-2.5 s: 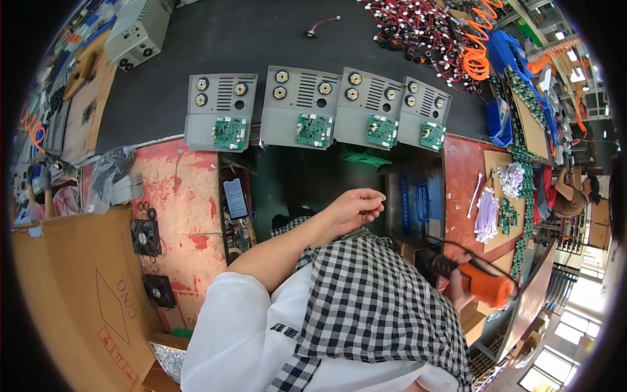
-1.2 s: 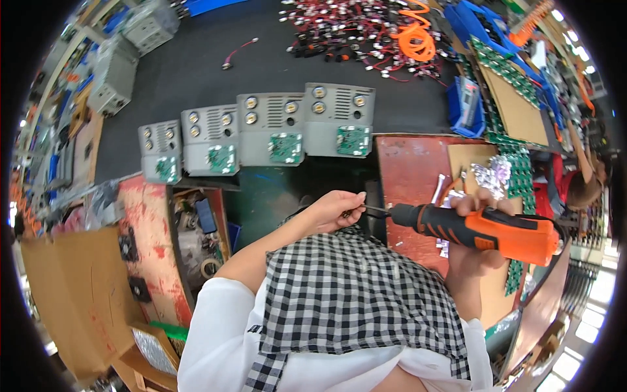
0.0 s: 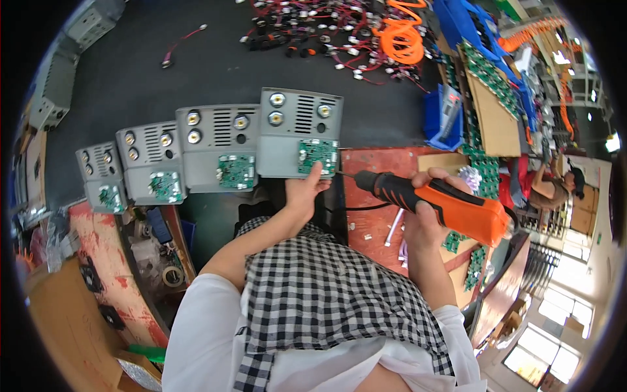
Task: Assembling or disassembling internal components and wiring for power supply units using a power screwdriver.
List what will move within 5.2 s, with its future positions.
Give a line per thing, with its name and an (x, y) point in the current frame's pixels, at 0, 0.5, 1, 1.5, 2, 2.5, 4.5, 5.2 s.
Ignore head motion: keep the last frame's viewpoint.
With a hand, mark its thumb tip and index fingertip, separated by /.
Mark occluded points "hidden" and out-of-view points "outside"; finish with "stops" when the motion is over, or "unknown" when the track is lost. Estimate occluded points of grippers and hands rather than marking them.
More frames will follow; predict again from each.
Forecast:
orange and black power screwdriver: (436, 203) (420, 186) (434, 223) (433, 231) (439, 233) (429, 210) (415, 180) (340, 305)
handful of small brass screws: hidden hidden hidden (303, 186) (304, 195) (301, 196) hidden (245, 236)
left hand: (321, 164)/(321, 163) (330, 161)/(328, 157) (319, 175)/(324, 175) (315, 170)/(320, 172) (315, 174)/(318, 178) (295, 166)/(318, 182) (306, 160)/(313, 167) (245, 216)/(251, 216)
right hand: (419, 206)/(452, 180) (404, 186)/(429, 159) (439, 234)/(463, 193) (450, 249)/(475, 204) (457, 254)/(484, 210) (428, 223)/(464, 184) (382, 178)/(405, 142) (346, 330)/(377, 286)

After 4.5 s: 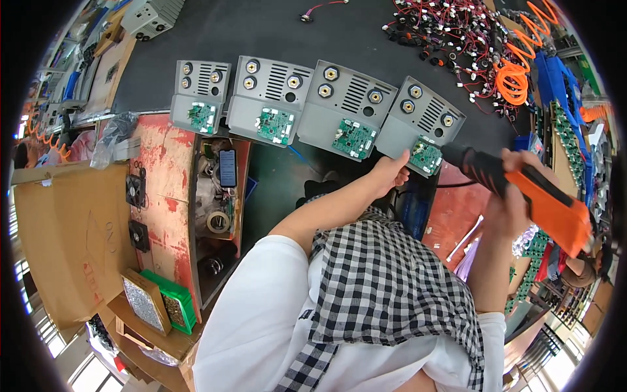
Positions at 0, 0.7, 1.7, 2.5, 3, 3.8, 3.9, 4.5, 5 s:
orange and black power screwdriver: (521, 190) (461, 272) (397, 211) (469, 208) (468, 195) (444, 182) (445, 180) (467, 191) (473, 200)
handful of small brass screws: hidden (338, 202) (305, 172) (337, 177) hidden hidden hidden (331, 172) (332, 168)
left hand: (405, 156)/(408, 165) (347, 183)/(353, 185) (313, 151)/(321, 161) (345, 156)/(356, 168) (356, 145)/(361, 152) (353, 141)/(358, 145) (353, 142)/(359, 143) (340, 157)/(351, 157) (343, 144)/(350, 145)
right hand: (499, 182)/(522, 159) (458, 297)/(498, 256) (396, 246)/(455, 189) (455, 220)/(495, 191) (446, 194)/(484, 177) (396, 180)/(432, 151) (398, 182)/(432, 152) (452, 209)/(493, 171) (460, 217)/(506, 181)

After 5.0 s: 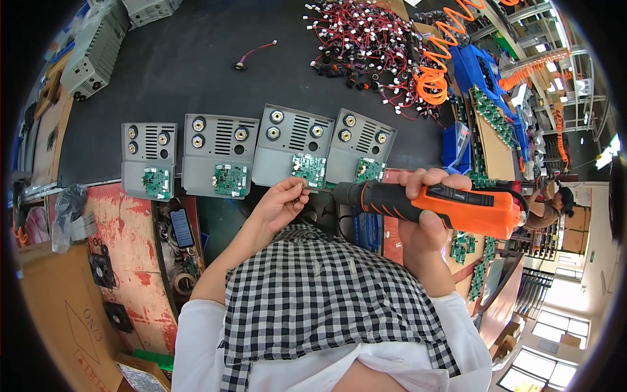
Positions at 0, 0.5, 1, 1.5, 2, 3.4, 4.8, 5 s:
orange and black power screwdriver: (429, 205) (426, 199) (406, 140) (381, 114) (361, 123) (306, 217) (309, 163) (302, 167)
left hand: (298, 183)/(304, 182) (295, 185)/(300, 187) (287, 176)/(296, 203) (290, 177)/(292, 200) (291, 177)/(291, 200) (236, 208)/(242, 217) (236, 178)/(242, 185) (237, 178)/(243, 185)
right hand: (424, 220)/(450, 184) (422, 211)/(442, 177) (382, 147)/(409, 120) (359, 119)/(375, 94) (324, 144)/(338, 107) (303, 235)/(327, 181) (283, 177)/(303, 141) (274, 184)/(293, 148)

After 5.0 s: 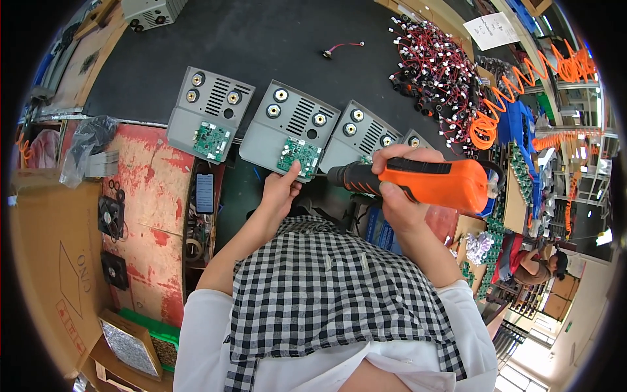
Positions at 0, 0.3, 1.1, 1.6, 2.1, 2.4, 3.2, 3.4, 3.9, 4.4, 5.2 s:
orange and black power screwdriver: (413, 180) (397, 174) (437, 174) (415, 185) (405, 197) (406, 177) (358, 147) (351, 138) (372, 163) (293, 165) (238, 147)
handful of small brass screws: hidden hidden hidden hidden hidden (269, 199) (262, 195) (261, 194) (257, 191) (218, 177) (206, 181)
left hand: (297, 162)/(299, 170) (297, 161)/(299, 169) (282, 192)/(287, 188) (285, 169)/(285, 173) (283, 176)/(286, 184) (268, 171)/(286, 190) (281, 161)/(287, 173) (281, 160)/(287, 172) (262, 171)/(268, 178) (220, 158)/(223, 163) (208, 159)/(213, 171)
right hand: (383, 186)/(410, 161) (346, 187)/(372, 152) (419, 191)/(442, 153) (409, 207)/(439, 159) (396, 220)/(434, 176) (375, 186)/(419, 154) (313, 152)/(342, 119) (302, 148)/(323, 111) (326, 177)/(369, 129) (270, 175)/(316, 130) (221, 164)/(254, 110)

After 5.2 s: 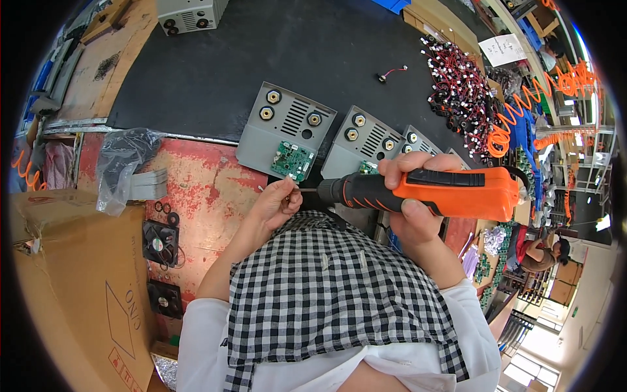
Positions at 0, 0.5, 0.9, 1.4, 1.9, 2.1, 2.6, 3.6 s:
orange and black power screwdriver: (423, 192) (419, 178) (415, 174) (408, 172) (390, 175) (394, 181) (426, 184) (411, 170)
left hand: (289, 179)/(294, 191) (283, 168)/(296, 173) (293, 165)/(295, 172) (292, 164)/(297, 172) (292, 164)/(297, 170) (291, 166)/(296, 171) (288, 181)/(295, 183) (277, 170)/(293, 176)
right hand: (404, 203)/(434, 166) (395, 184)/(424, 158) (388, 181)/(419, 153) (378, 179)/(405, 151) (343, 188)/(367, 153) (351, 195)/(375, 159) (403, 196)/(432, 161) (380, 178)/(413, 141)

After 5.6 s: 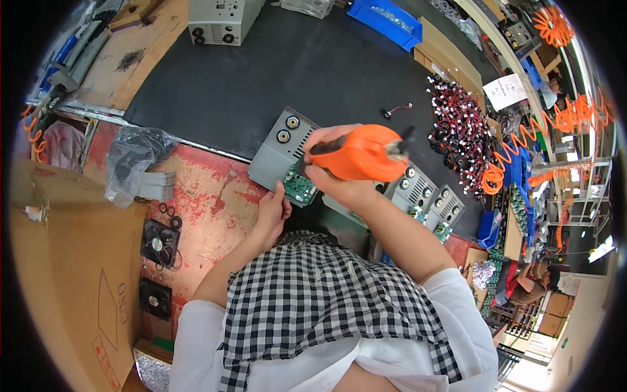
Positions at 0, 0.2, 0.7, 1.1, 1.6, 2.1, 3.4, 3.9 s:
orange and black power screwdriver: (358, 155) (403, 178) (436, 265) (438, 287) (486, 298) outside outside hidden
handful of small brass screws: hidden (278, 207) (237, 308) hidden hidden hidden hidden hidden
left hand: (278, 182)/(285, 197) (267, 182)/(280, 194) (206, 318)/(222, 296) (191, 391)/(189, 375) (307, 250)/(306, 253) (387, 264)/(385, 263) (363, 235)/(357, 236) (369, 243)/(362, 246)
right hand: (313, 173)/(327, 141) (354, 198)/(388, 162) (429, 306)/(446, 274) (433, 328)/(451, 307) (488, 302)/(498, 293) outside (451, 308)/(451, 307) (453, 307)/(455, 304)

